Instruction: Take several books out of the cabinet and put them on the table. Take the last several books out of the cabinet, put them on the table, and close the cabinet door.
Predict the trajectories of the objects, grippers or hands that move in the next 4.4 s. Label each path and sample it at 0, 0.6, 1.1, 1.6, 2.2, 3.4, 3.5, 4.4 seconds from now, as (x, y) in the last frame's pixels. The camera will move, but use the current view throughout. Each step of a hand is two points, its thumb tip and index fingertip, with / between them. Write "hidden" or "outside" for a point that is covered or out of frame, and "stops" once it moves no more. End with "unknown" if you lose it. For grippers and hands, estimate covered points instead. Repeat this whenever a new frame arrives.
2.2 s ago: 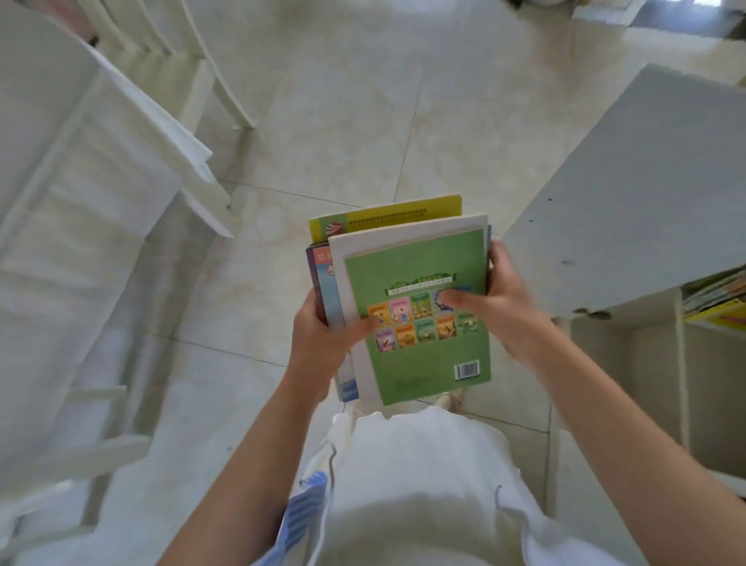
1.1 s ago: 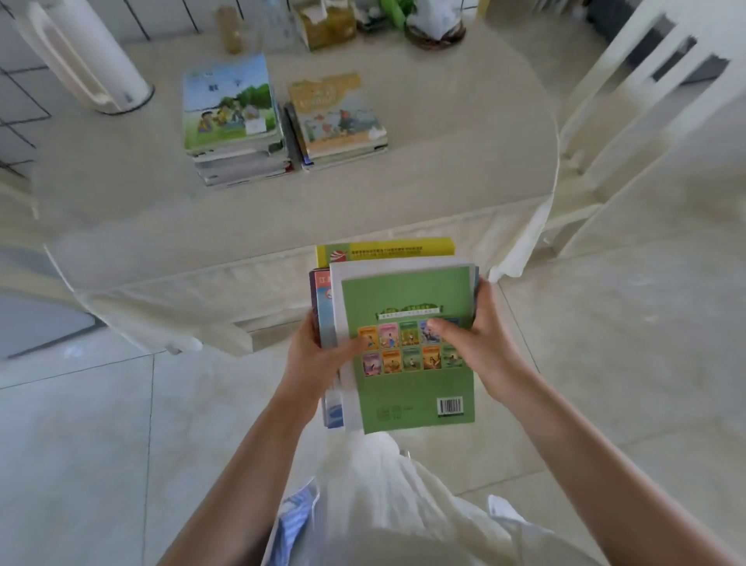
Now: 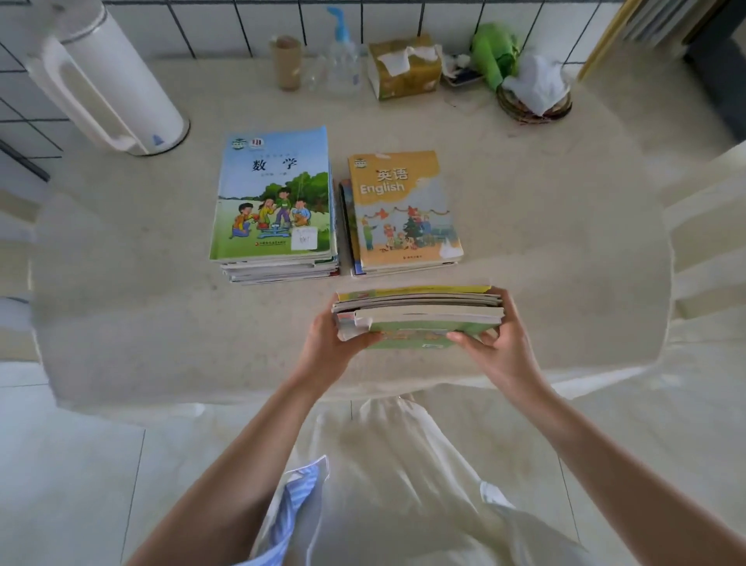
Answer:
stack of books with green cover on top: (417, 317) (417, 316) (435, 240) (424, 195) (413, 197) (422, 203) (422, 203) hidden
left hand: (382, 334)/(365, 311) (383, 335)/(366, 312) (397, 268)/(378, 240) (394, 189)/(378, 190) (380, 199)/(363, 195) (493, 307)/(507, 294) (512, 344)/(530, 335) outside
right hand: (448, 337)/(471, 289) (445, 345)/(452, 312) (470, 265)/(482, 227) (451, 188)/(455, 182) (440, 195)/(441, 181) (566, 365)/(579, 347) (589, 421)/(605, 403) outside

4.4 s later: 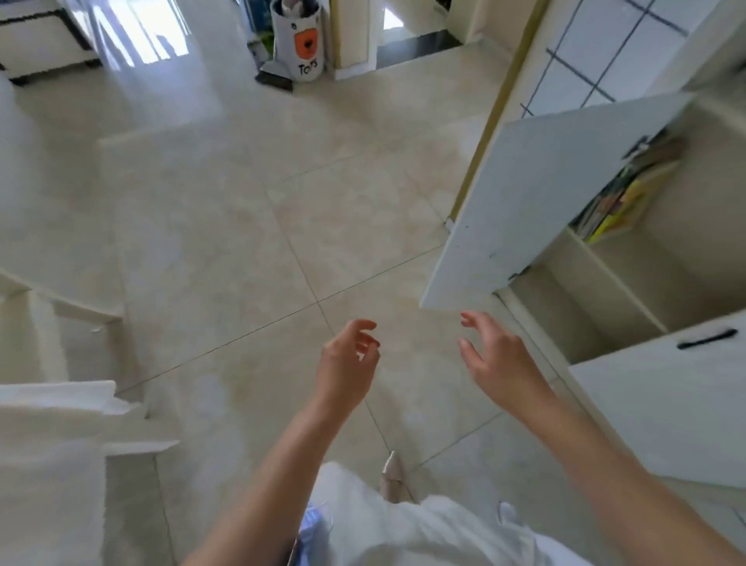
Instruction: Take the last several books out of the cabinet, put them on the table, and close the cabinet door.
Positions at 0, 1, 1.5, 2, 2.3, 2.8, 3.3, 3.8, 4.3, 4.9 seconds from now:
stack of books with yellow cover on top: (625, 196) (625, 196) (625, 196) (624, 197) (621, 203) (631, 210) (633, 212) (637, 214) (636, 209) (644, 229)
left hand: (369, 349)/(375, 331) (603, 205)/(613, 199) (624, 217)/(623, 208) (620, 217)/(605, 198) (617, 221)/(602, 202) (624, 227)/(610, 207) (625, 231)/(600, 201) (627, 234)/(606, 207) (626, 222)/(607, 207) (633, 231)/(614, 208)
right hand: (462, 341)/(462, 318) (672, 210)/(676, 197) (681, 192)/(677, 171) (657, 172)/(641, 160) (656, 186)/(648, 165) (659, 202)/(654, 187) (659, 203)/(652, 188) (660, 211)/(643, 186) (655, 159)/(646, 165) (636, 194)/(615, 190)

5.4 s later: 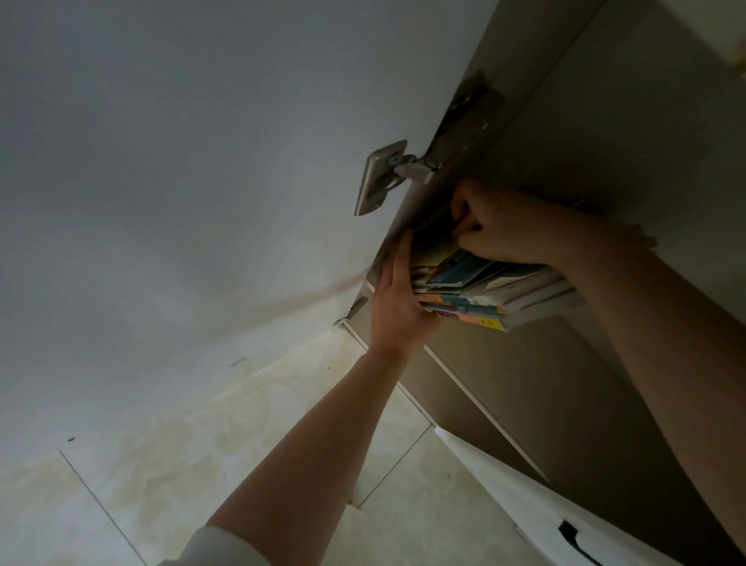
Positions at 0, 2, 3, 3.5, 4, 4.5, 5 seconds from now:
stack of books with yellow cover on top: (490, 280) (399, 379) hidden hidden hidden hidden hidden
left hand: (458, 300)/(408, 232) (359, 433)/(341, 392) unknown
right hand: (457, 239)/(453, 222) (468, 391)/(460, 337) unknown

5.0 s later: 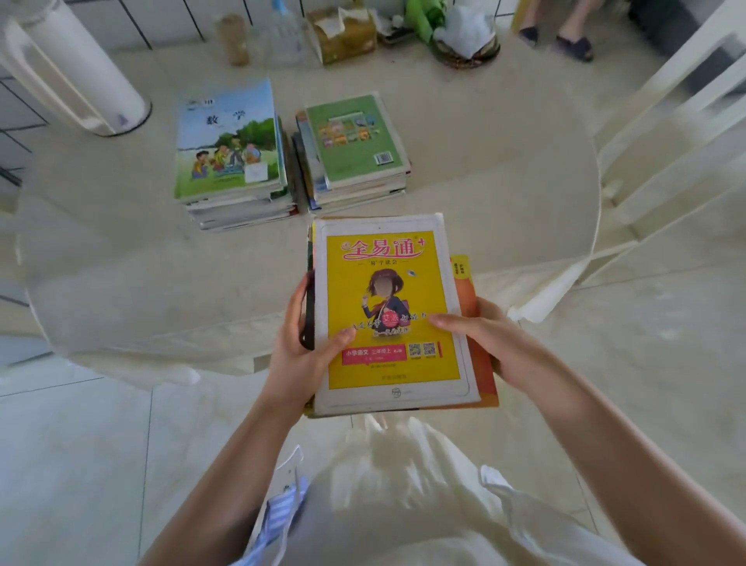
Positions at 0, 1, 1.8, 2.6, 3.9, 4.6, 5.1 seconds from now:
stack of books with yellow cover on top: (390, 314) (358, 240) (357, 239) (350, 161) (339, 143) (341, 127) (341, 127)
left hand: (354, 329)/(314, 275) (345, 232)/(322, 217) (341, 232)/(319, 218) (322, 111)/(313, 127) (324, 129)/(305, 115) (374, 196)/(384, 182) (531, 405)/(547, 403)
right hand: (428, 322)/(431, 303) (403, 225)/(416, 171) (397, 208)/(398, 169) (368, 100)/(368, 111) (419, 125)/(419, 112) (462, 246)/(471, 226) (593, 546)/(611, 531)

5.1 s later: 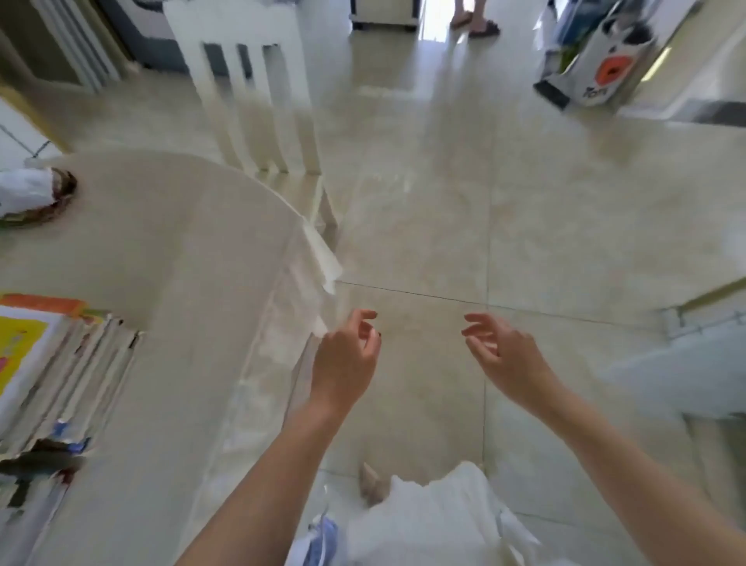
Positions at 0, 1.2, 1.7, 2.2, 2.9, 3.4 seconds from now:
white cabinet door: (688, 376) (688, 376) outside outside outside outside
left hand: (371, 328)/(375, 315) outside outside outside outside outside
right hand: (469, 338)/(465, 320) outside outside outside outside outside

